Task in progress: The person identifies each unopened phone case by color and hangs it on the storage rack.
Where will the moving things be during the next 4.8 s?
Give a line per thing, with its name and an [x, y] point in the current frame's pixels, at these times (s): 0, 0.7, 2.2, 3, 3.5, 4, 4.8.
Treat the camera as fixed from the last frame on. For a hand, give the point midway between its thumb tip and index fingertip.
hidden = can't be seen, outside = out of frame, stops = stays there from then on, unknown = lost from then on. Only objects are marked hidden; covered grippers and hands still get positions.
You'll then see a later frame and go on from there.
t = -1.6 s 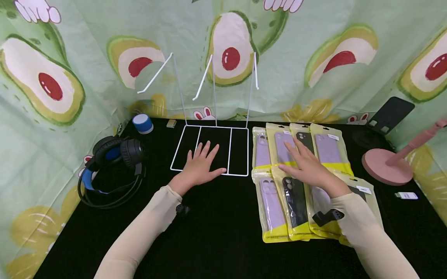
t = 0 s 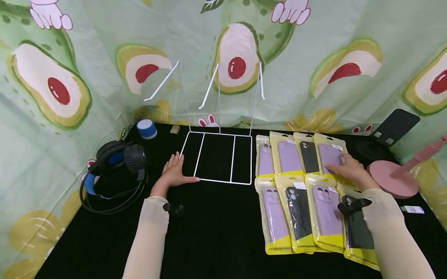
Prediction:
purple phone case in yellow pouch: [331, 158] [328, 159] [238, 140] [217, 130] [220, 106] [218, 101] [218, 101]
right hand: [331, 158] [338, 163] [267, 145] [237, 129] [237, 107] [247, 119] [311, 141]

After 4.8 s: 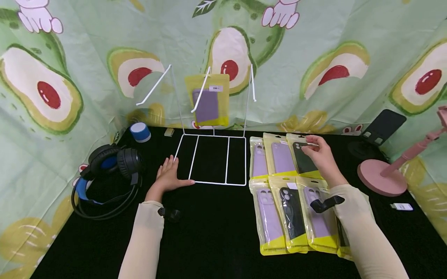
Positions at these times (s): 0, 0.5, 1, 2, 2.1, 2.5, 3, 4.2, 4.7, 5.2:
black phone case in yellow pouch: [305, 158] [305, 158] [306, 157] [321, 143] [323, 140] [304, 139] [267, 145] [254, 105] [252, 100] [252, 100]
right hand: [304, 142] [320, 151] [312, 156] [328, 149] [330, 146] [314, 147] [283, 154] [266, 115] [274, 128] [297, 148]

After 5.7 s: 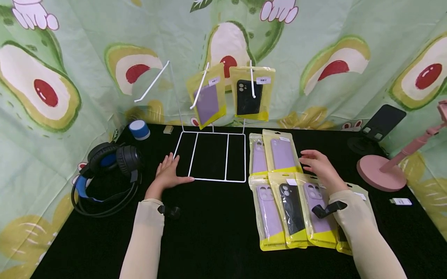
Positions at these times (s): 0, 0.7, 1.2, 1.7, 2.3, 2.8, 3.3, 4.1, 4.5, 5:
purple phone case in yellow pouch: [281, 153] [279, 152] [278, 153] [285, 146] [299, 135] [256, 149] [200, 147] [211, 111] [209, 103] [209, 103]
right hand: [300, 154] [285, 153] [287, 154] [297, 146] [312, 139] [278, 149] [227, 144] [227, 114] [232, 118] [259, 138]

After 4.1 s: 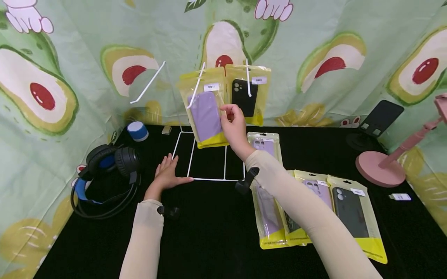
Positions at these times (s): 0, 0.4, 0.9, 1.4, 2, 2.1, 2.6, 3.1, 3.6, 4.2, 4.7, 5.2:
purple phone case in yellow pouch: [205, 111] [202, 101] stops
purple phone case in yellow pouch: [265, 152] [265, 152] [265, 152] [265, 152] [263, 155] [262, 155] [265, 154] [287, 143] [299, 126] [218, 139] [195, 151] [202, 144]
right hand: [224, 114] [229, 118] [257, 137] [279, 145] [272, 153] [270, 153] [274, 152] [295, 142] [310, 133] [239, 146] [219, 151] [223, 144]

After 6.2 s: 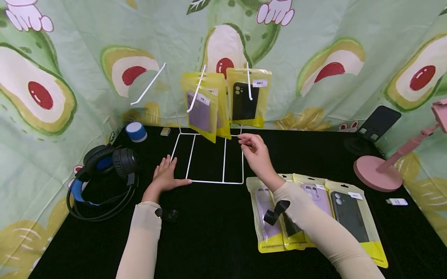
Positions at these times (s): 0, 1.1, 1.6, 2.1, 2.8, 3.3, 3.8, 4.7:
black phone case in yellow pouch: [353, 219] [353, 219] [350, 220] [347, 220] [306, 178] [269, 151] [255, 137] [247, 107]
right hand: [241, 140] [343, 182] unknown

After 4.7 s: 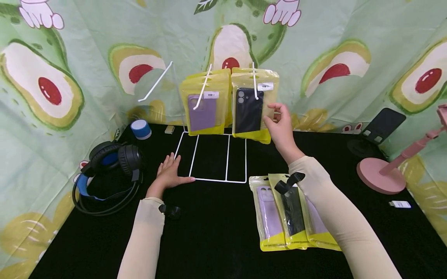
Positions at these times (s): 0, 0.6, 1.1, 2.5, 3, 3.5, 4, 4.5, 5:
purple phone case in yellow pouch: [316, 217] [316, 217] [316, 217] [317, 197] [282, 183] [228, 164] [208, 147] [209, 130] [203, 113]
right hand: [267, 112] [300, 147] [326, 172] [324, 178] [291, 167] [244, 149] [225, 133] [224, 119] [238, 131]

